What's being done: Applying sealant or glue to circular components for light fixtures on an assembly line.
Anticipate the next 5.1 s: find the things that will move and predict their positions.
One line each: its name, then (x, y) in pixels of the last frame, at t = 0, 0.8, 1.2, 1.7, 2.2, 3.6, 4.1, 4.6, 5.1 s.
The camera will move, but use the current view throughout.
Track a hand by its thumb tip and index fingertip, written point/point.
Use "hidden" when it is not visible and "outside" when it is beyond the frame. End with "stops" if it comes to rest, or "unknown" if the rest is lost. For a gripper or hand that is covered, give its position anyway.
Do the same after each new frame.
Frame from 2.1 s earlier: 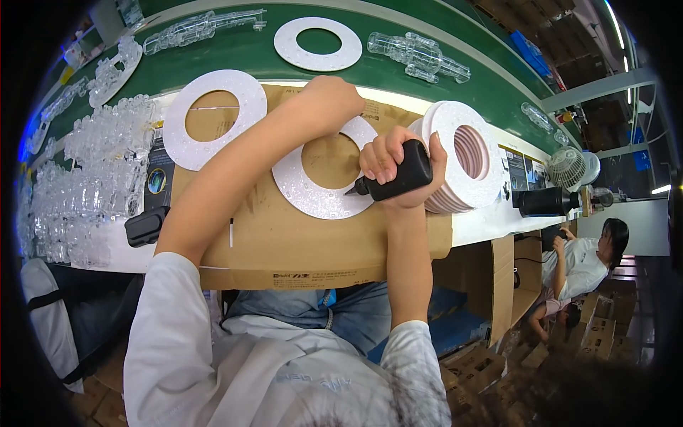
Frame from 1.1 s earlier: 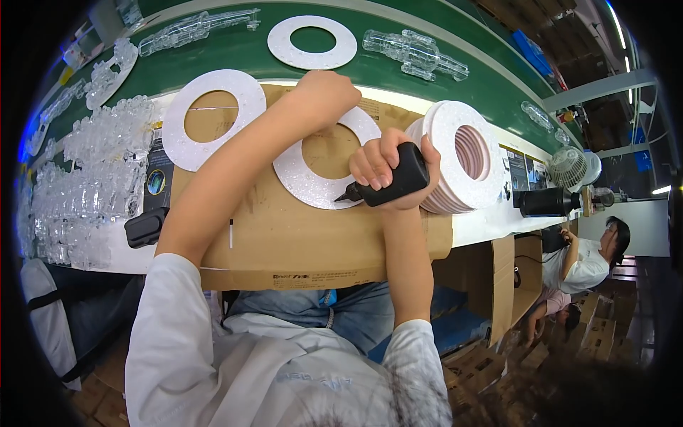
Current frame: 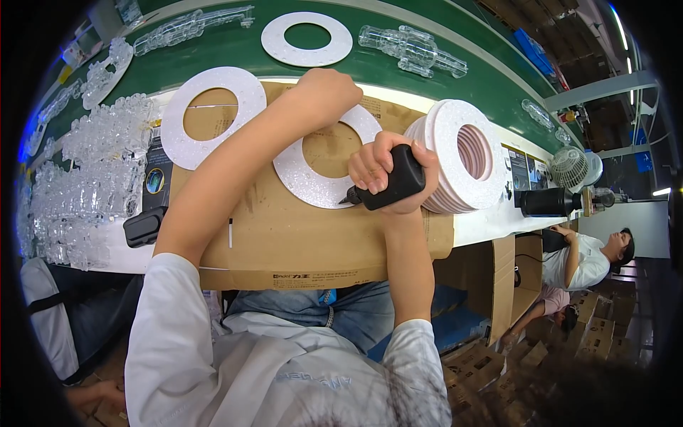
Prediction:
black glue bottle: (392, 180) (410, 178) (406, 180) (399, 180) (397, 178) (399, 177) (412, 178) (404, 176) (402, 173)
flat white ring: (330, 153) (331, 154) (330, 153) (328, 154) (328, 153) (322, 159) stops
left hand: (323, 108)/(336, 102) (323, 113)/(339, 100) (321, 114)/(338, 101) (319, 113)/(336, 100) (322, 110)/(335, 103) (323, 125)/(351, 111) (323, 124)/(345, 115) stops
right hand: (423, 141)/(393, 170) (447, 142)/(415, 166) (441, 143)/(410, 169) (426, 140)/(397, 168) (424, 140)/(395, 168) (441, 155)/(405, 165) (455, 162)/(420, 167) (443, 156)/(408, 164) (439, 155)/(405, 161)

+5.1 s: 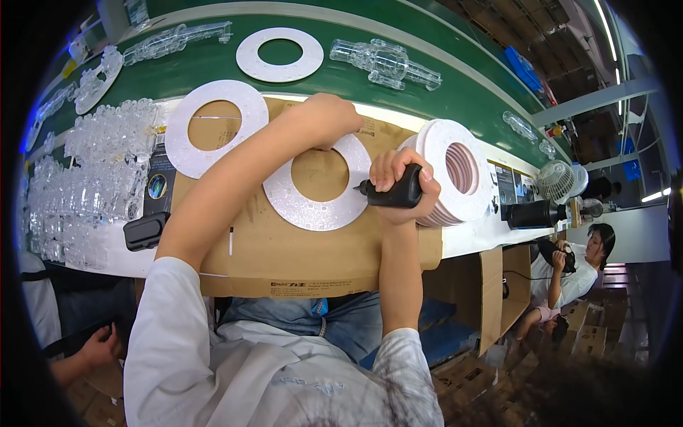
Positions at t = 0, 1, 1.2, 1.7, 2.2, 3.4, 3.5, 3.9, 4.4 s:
black glue bottle: (395, 188) (400, 189) (400, 189) (402, 195) (398, 188) (413, 191) (417, 191) (417, 186) (348, 186)
flat white ring: (318, 177) (314, 176) (314, 175) (314, 176) (314, 174) (321, 175) (325, 174) (324, 165) (329, 167)
left hand: (322, 139)/(339, 131) (315, 148)/(339, 126) (314, 146)/(339, 125) (315, 148)/(340, 128) (313, 145)/(338, 126) (321, 146)/(340, 126) (323, 146)/(340, 126) (325, 134)/(338, 115) (384, 152)/(354, 166)
right hand: (429, 172)/(398, 177) (428, 166)/(401, 180) (428, 165)/(401, 178) (436, 169)/(403, 181) (427, 158)/(399, 175) (458, 167)/(427, 179) (461, 168)/(432, 180) (466, 178)/(437, 179) (313, 205)/(329, 202)

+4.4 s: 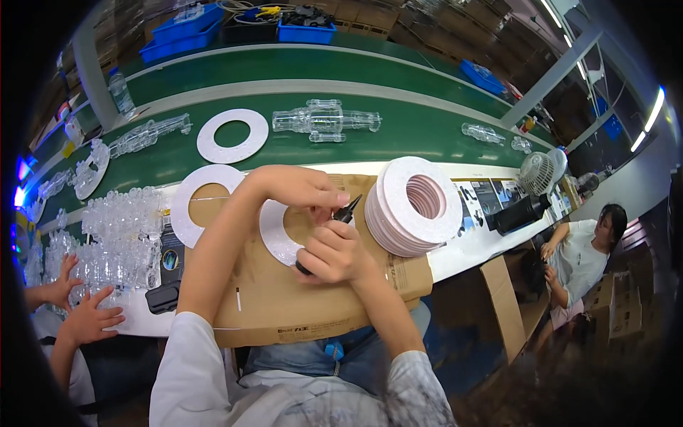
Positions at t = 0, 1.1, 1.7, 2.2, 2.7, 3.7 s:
black glue bottle: (326, 237) (324, 211) (327, 194) (336, 203) (335, 212) (335, 220)
left hand: (347, 202)/(329, 219) (323, 199)/(329, 189) (334, 190)/(323, 170) (348, 201)/(325, 172) (350, 203)/(318, 176) (322, 174)/(302, 181)
right hand: (301, 259)/(312, 253) (302, 241)/(299, 237) (312, 221)/(346, 201) (325, 220)/(355, 207) (331, 224)/(359, 209) (336, 231)/(356, 211)

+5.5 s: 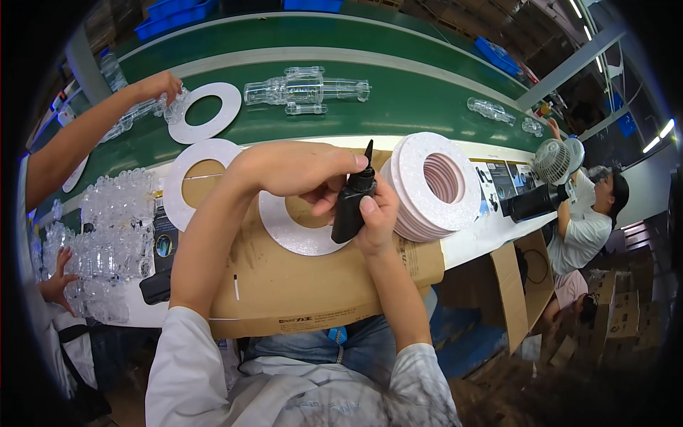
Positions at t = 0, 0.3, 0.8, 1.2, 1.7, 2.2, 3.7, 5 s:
black glue bottle: (352, 206) (354, 208) (355, 208) (354, 208) (358, 207) (357, 207) (379, 210) (362, 206)
left hand: (364, 158)/(320, 205) (370, 162)/(321, 205) (372, 169)/(320, 207) (371, 169)/(322, 206) (376, 167)/(323, 207) (374, 168)/(326, 204) (344, 198)/(339, 204) (299, 173)/(300, 150)
right hand: (365, 197)/(344, 169) (364, 201)/(345, 174) (366, 202)/(346, 179) (366, 203)/(346, 179) (369, 203)/(349, 177) (373, 201)/(349, 176) (402, 203)/(366, 187) (388, 203)/(347, 192)

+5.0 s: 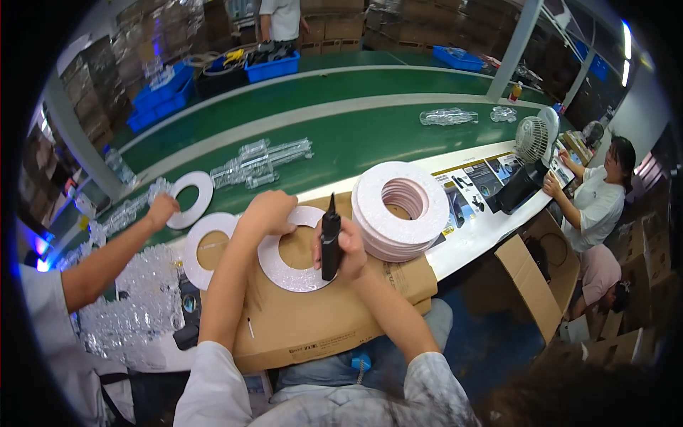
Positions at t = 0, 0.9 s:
flat white ring: (300, 249) (347, 147)
left hand: (289, 227)/(286, 208) (334, 137)/(330, 123)
right hand: (345, 235)/(319, 235) (337, 248)/(315, 242)

